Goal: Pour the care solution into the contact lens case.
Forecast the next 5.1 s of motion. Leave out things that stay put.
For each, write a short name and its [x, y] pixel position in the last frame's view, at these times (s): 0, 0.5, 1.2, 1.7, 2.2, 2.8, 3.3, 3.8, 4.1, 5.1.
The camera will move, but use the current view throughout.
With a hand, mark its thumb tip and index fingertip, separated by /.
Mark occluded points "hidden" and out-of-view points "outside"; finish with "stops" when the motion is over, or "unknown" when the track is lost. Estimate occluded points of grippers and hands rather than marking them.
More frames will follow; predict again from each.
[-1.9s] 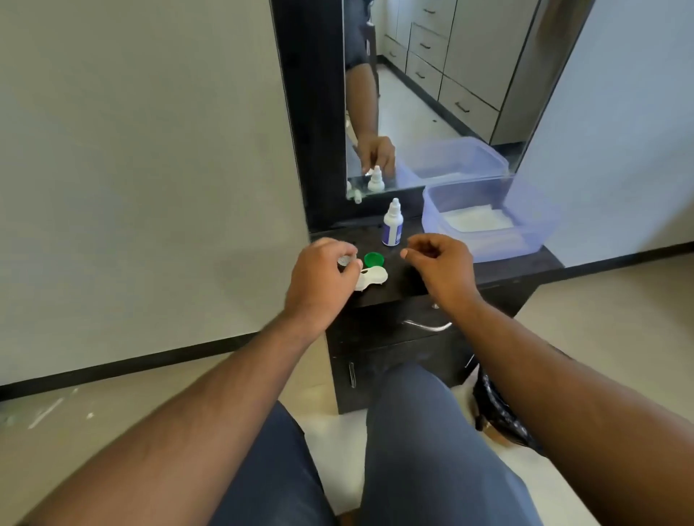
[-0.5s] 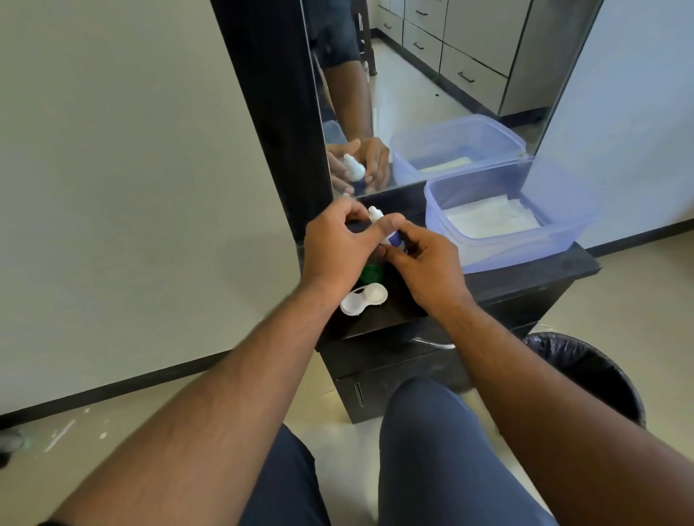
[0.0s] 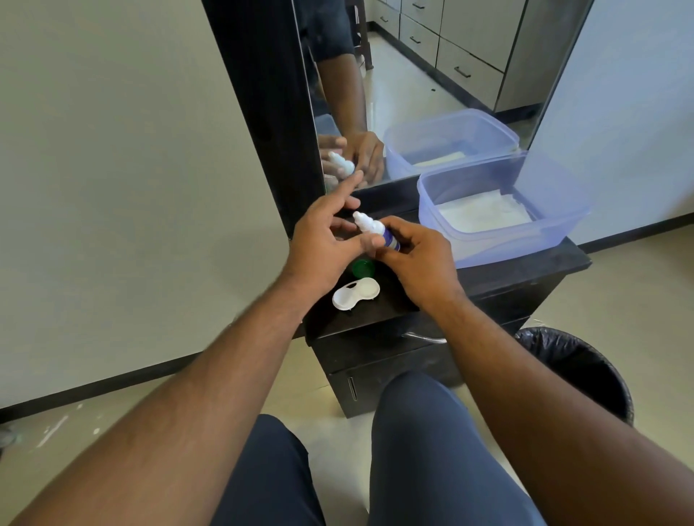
white solution bottle with blue label: [382, 234] [381, 235] [378, 241] [379, 247] [361, 244] [359, 251] stops
small white bottle cap: [362, 220] [326, 226] [327, 245] stops
left hand: [380, 237]/[363, 175] [330, 229]/[331, 207] [356, 311]/[333, 276] [355, 307]/[341, 280] [352, 309]/[338, 278] [354, 307]/[345, 283] stops
right hand: [369, 248]/[371, 223] [371, 249]/[378, 219] [364, 256]/[382, 230] [369, 269]/[368, 237] [352, 266]/[347, 245] [352, 269]/[347, 256] stops

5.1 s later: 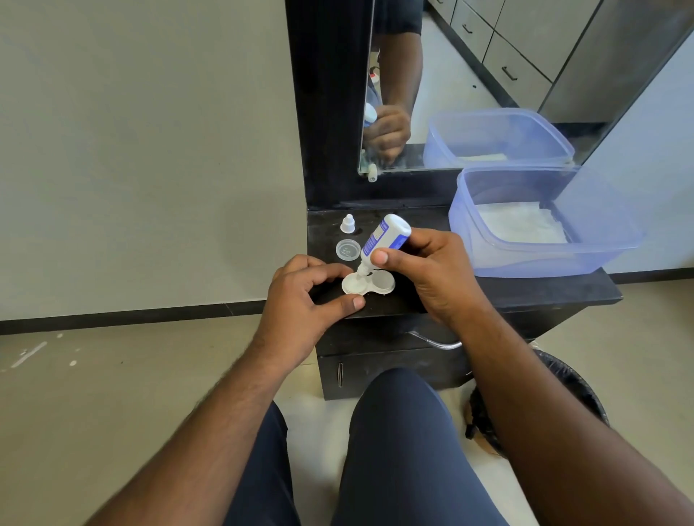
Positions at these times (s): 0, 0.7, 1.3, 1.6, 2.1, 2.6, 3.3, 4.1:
white solution bottle with blue label: [384, 239] [386, 238] [384, 241] [392, 232] [414, 228] [409, 233] stops
right hand: [372, 256]/[371, 241] [375, 251]/[372, 239] [371, 258]/[370, 244] [383, 248]/[379, 232] [400, 235]/[398, 220] [397, 240]/[393, 226] [393, 245]/[396, 227] [394, 247]/[397, 227]

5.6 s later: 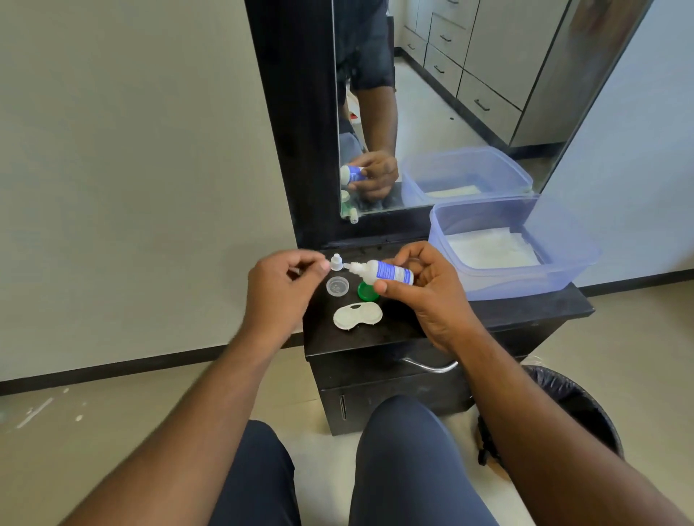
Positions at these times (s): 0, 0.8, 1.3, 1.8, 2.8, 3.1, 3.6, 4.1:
small white bottle cap: [336, 262] [348, 248] [363, 257] [355, 267] [357, 260] [358, 257] [358, 257] [358, 265]
left hand: [327, 260]/[330, 256] [340, 243]/[343, 236] [367, 245]/[365, 244] [362, 247]/[355, 258] [369, 257]/[359, 222] [356, 280]/[366, 229] [353, 272]/[358, 226] [358, 241]/[353, 275]

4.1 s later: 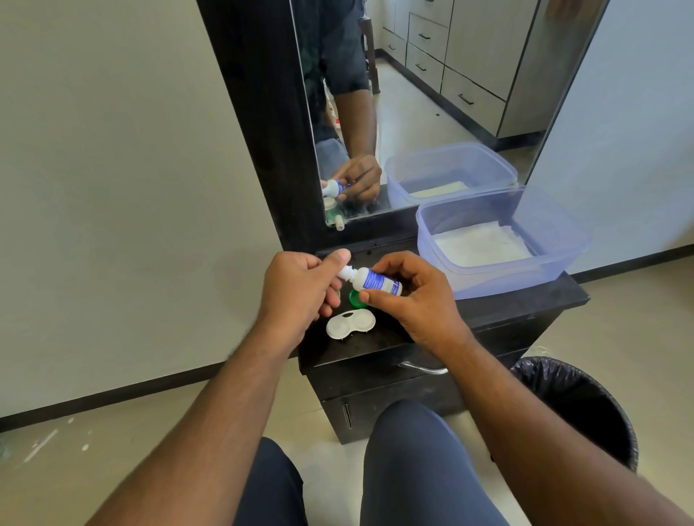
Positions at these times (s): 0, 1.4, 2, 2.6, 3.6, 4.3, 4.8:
left hand: [344, 248]/[342, 282] [348, 266]/[346, 246] [351, 279]/[347, 238] [343, 254]/[343, 267] [333, 260]/[337, 261] [346, 258]/[342, 283] [345, 282]/[350, 263]

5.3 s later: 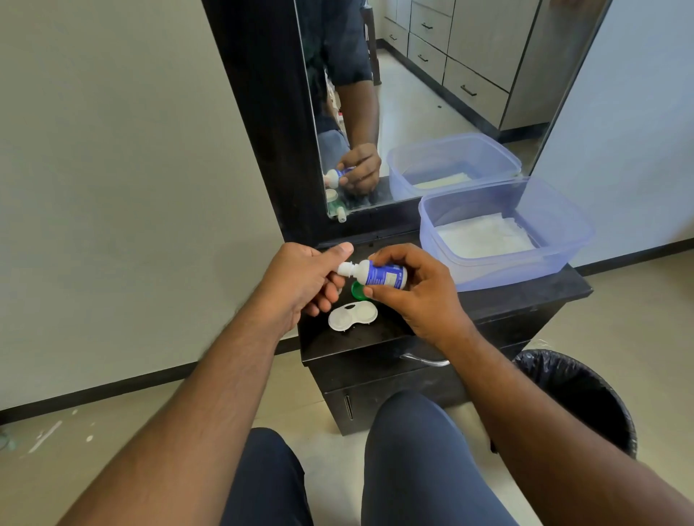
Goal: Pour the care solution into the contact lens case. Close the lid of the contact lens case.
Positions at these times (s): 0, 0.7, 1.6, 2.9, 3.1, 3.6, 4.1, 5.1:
white solution bottle with blue label: [382, 274] [388, 273] [388, 267] [359, 251] stops
small white bottle cap: [345, 269] [349, 271] [353, 262] [357, 227] stops
clear lens case lid: [332, 291] [332, 291] [332, 291] [332, 291] [327, 286] [312, 297] [336, 317] [338, 320]
left hand: [348, 243]/[344, 280] [361, 288]/[359, 232] [348, 258]/[345, 254] [337, 301]/[345, 262] [339, 292]/[346, 267] [327, 298]/[319, 279] [346, 326]/[340, 309] [349, 330]/[336, 297]
right hand: [365, 290]/[375, 264] [377, 264]/[378, 263] [375, 269]/[380, 256] [356, 258]/[368, 228] [364, 274]/[375, 241] [365, 325]/[361, 289] [364, 321]/[361, 293] [364, 322]/[362, 297]

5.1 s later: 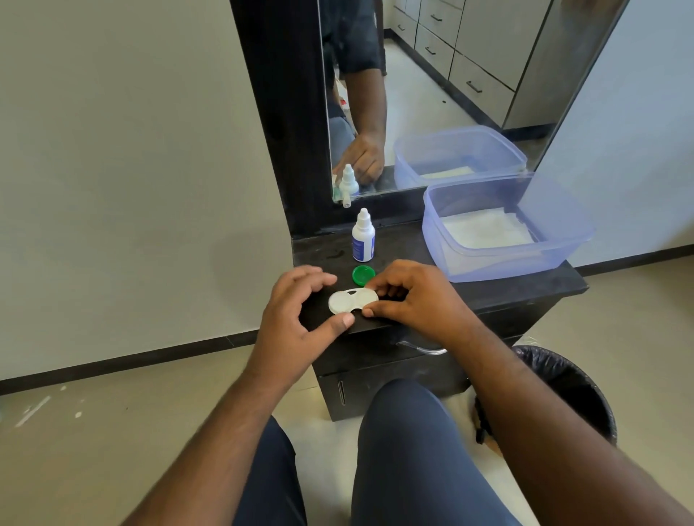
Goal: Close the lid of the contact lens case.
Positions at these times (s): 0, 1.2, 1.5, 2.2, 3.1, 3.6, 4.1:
green lens case lid: [363, 275] [365, 276] [384, 284] [381, 286] [365, 296] stops
left hand: [349, 315]/[337, 281] [348, 316]/[341, 301] stops
right hand: [363, 308]/[362, 283] [375, 287]/[363, 274] [388, 288]/[385, 280] [375, 292]/[380, 278] [355, 306]/[359, 281] [364, 309]/[367, 291] [366, 310]/[353, 282]

